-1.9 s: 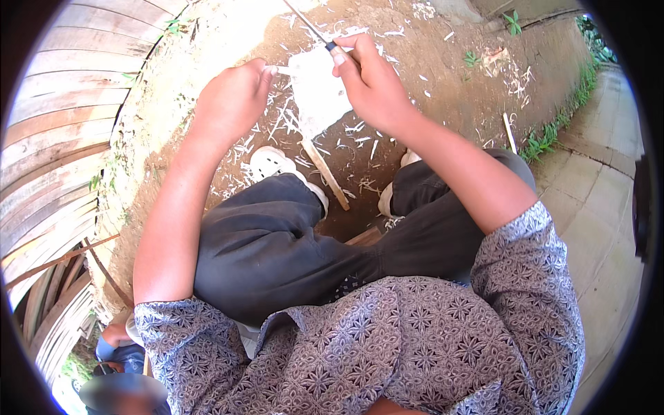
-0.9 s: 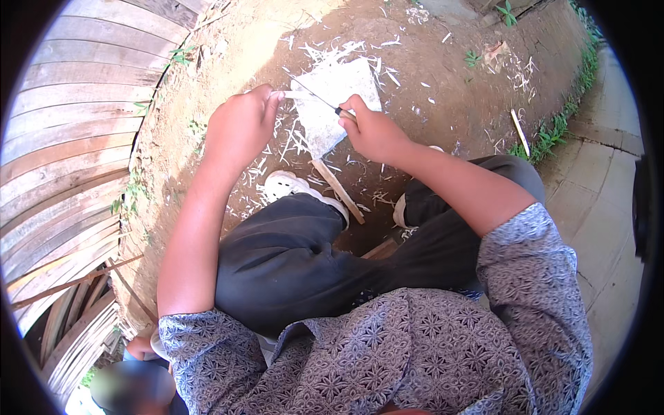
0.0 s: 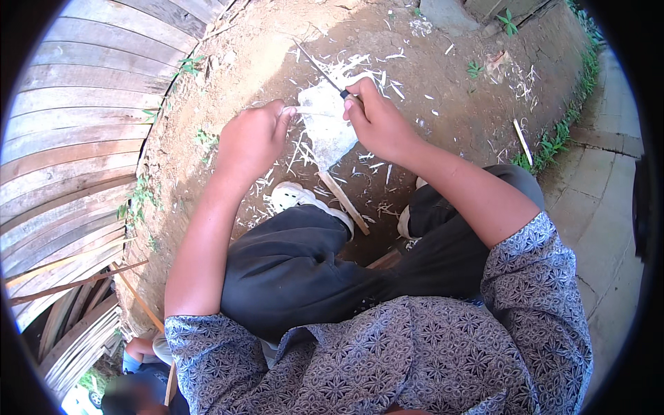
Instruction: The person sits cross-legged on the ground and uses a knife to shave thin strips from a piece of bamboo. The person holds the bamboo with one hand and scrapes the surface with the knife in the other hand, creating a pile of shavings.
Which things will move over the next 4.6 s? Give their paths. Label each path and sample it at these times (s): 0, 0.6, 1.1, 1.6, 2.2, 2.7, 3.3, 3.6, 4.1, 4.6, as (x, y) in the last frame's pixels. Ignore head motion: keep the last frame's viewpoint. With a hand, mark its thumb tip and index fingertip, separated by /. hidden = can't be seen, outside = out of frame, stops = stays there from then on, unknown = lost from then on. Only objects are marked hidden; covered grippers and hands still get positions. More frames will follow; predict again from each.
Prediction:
small knife: (333, 83) (301, 80) (342, 114) (310, 91) (328, 107) (325, 112) (318, 82) (326, 105) (328, 85) (345, 115)
right hand: (346, 110)/(350, 100) (331, 103)/(326, 95) (350, 119)/(349, 112) (332, 110)/(331, 103) (339, 117)/(341, 110) (346, 121)/(350, 122) (328, 105)/(339, 112) (335, 111)/(345, 118) (340, 111)/(350, 119) (342, 122)/(356, 126)

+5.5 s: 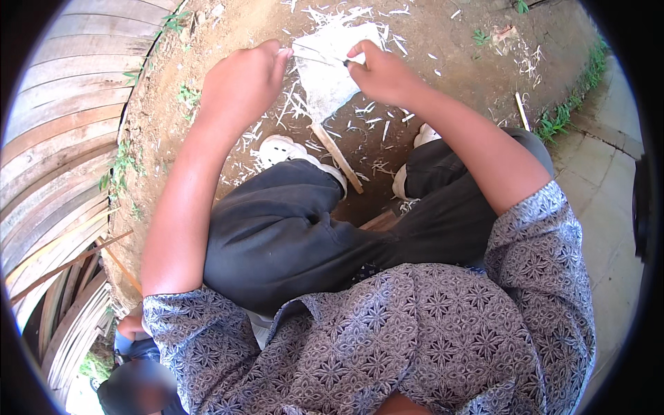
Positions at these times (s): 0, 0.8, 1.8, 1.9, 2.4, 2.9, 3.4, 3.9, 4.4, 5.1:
small knife: (334, 58) (354, 69) (333, 39) (350, 24) (346, 69) (332, 13) (354, 67) (322, 36) (352, 66) (340, 61)
short pale bamboo strip: (302, 54) (315, 50) (301, 52) (305, 52) (309, 48) (300, 53) (317, 47) (299, 52) (322, 51) (302, 47)
left hand: (287, 53)/(269, 63) (303, 45)/(285, 50) (290, 57)/(278, 56) (293, 54)/(281, 53) (297, 50)/(286, 49) (288, 53)/(278, 56) (306, 49)/(294, 50) (290, 57)/(279, 58) (309, 54)/(299, 53) (290, 50)/(279, 50)
right hand: (347, 63)/(356, 57) (366, 83)/(374, 73) (340, 54)/(347, 49) (355, 42)/(359, 33) (352, 81)/(360, 71) (340, 47)/(348, 40) (365, 74)/(370, 66) (337, 55)/(339, 65) (359, 74)/(367, 80) (354, 71)/(358, 65)

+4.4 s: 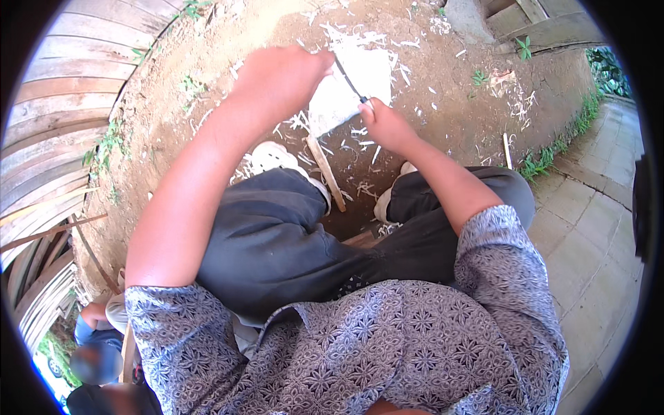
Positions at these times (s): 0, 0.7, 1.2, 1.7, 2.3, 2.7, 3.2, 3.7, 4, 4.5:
small knife: (355, 89) (343, 83) (350, 88) (344, 79) (349, 80) (351, 81) (335, 53) (357, 53) (359, 34) (351, 94)
short pale bamboo strip: (334, 71) (317, 63) (324, 68) (322, 62) (324, 66) (313, 68) (312, 69) (320, 71) (315, 71) (323, 70)
left hand: (322, 71)/(312, 69) (306, 64)/(294, 62) (314, 64)/(304, 60) (310, 64)/(299, 62) (313, 65)/(301, 63) (299, 69)/(289, 67) (297, 72)/(286, 70) (310, 72)/(297, 68) (299, 70)/(290, 68) (313, 69)/(301, 67)
right hand: (361, 97)/(366, 104) (355, 94)/(358, 89) (357, 96)/(355, 87) (349, 94)/(350, 86) (357, 97)/(359, 89) (350, 98)/(352, 87) (344, 71)/(346, 61) (358, 67)/(360, 52) (353, 50)/(352, 38) (354, 96)/(357, 86)

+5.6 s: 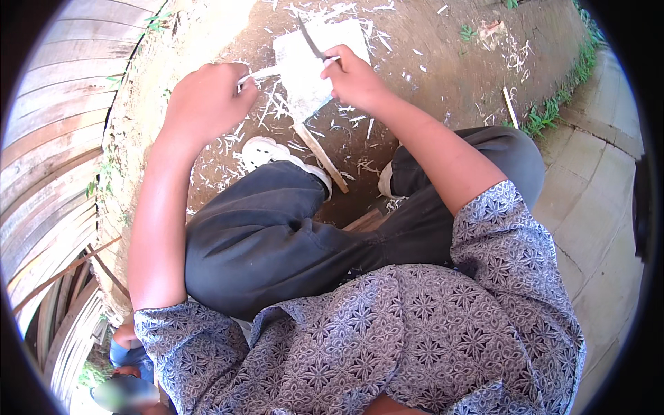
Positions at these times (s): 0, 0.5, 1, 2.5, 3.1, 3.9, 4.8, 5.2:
small knife: (317, 53) (313, 56) (329, 67) (323, 62) (328, 62) (317, 58) (316, 56) (319, 64)
short pale bamboo strip: (265, 73) (274, 69) (275, 58) (296, 104) (307, 101) (299, 99) (301, 96) (309, 101)
left hand: (248, 81)/(238, 87) (261, 76)/(248, 80) (262, 56)/(254, 50) (300, 112)/(286, 118) (308, 103)/(291, 120) (301, 101)/(277, 118) (301, 103)/(281, 107) (311, 108)/(291, 112)
right hand: (325, 62)/(324, 58) (327, 71)/(323, 63) (340, 77)/(341, 73) (334, 66)/(341, 67) (336, 65)/(347, 63) (323, 57)/(340, 58) (324, 57)/(343, 57) (324, 65)/(346, 61)

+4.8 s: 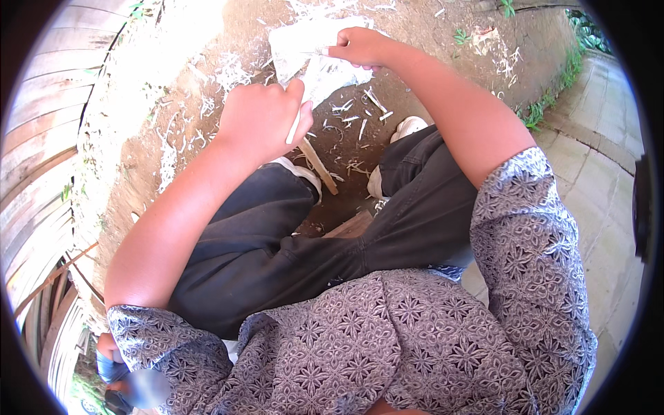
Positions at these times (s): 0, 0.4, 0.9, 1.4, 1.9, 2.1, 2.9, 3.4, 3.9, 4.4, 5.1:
small knife: (315, 52) (318, 61) (321, 54) (321, 61) (313, 58) (308, 58) (318, 57) (323, 40) (315, 57) (317, 47) (309, 54)
short pale bamboo strip: (305, 95) (312, 101) (309, 94) (304, 100) (306, 99) (301, 92) (302, 90) (297, 83) (303, 90) (304, 92) (307, 97)
left hand: (305, 104)/(281, 106) (316, 109)/(292, 112) (312, 102)/(286, 107) (302, 102)/(275, 108) (303, 101)/(278, 107) (299, 101)/(272, 107) (303, 96)/(276, 101) (301, 87)/(275, 95) (306, 90)/(279, 97) (304, 104)/(276, 110) (309, 105)/(281, 110)
right hand: (324, 53)/(343, 54) (323, 62)/(345, 60) (326, 55)/(344, 49) (325, 63)/(346, 63) (320, 59)/(336, 56) (315, 63)/(326, 56) (323, 60)/(338, 61) (329, 41)/(343, 47) (317, 58)/(334, 55) (325, 49)/(340, 52) (318, 54)/(331, 53)

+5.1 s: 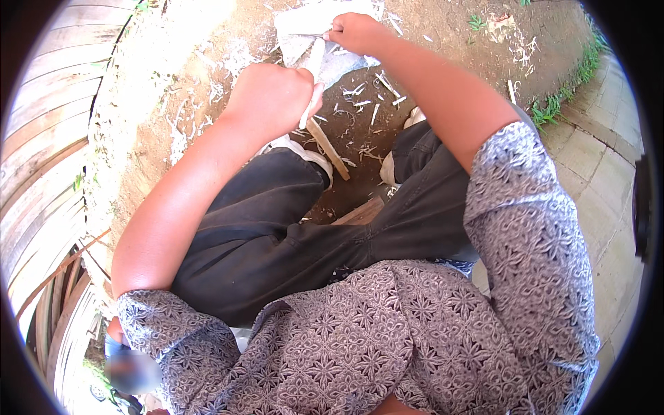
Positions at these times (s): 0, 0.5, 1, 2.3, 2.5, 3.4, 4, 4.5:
small knife: (317, 36) (337, 41) (325, 35) (317, 44) (335, 54) (312, 32) (321, 43) (311, 35)
short pale bamboo strip: (313, 79) (315, 77) (309, 77) (289, 54) (282, 21) (284, 24) (301, 30) (295, 21)
left hand: (315, 88)/(287, 93) (310, 79)/(281, 86) (312, 74)/(282, 84) (302, 55)/(278, 61) (291, 24)/(262, 33) (283, 26)/(264, 17) (299, 35)/(270, 21) (288, 24)/(265, 18)
right hand: (326, 37)/(341, 36) (343, 43)/(352, 46) (337, 34)/(349, 39) (333, 58)/(332, 47) (344, 64)/(345, 54) (325, 51)/(324, 37) (327, 60)/(327, 49) (324, 47)/(321, 40)

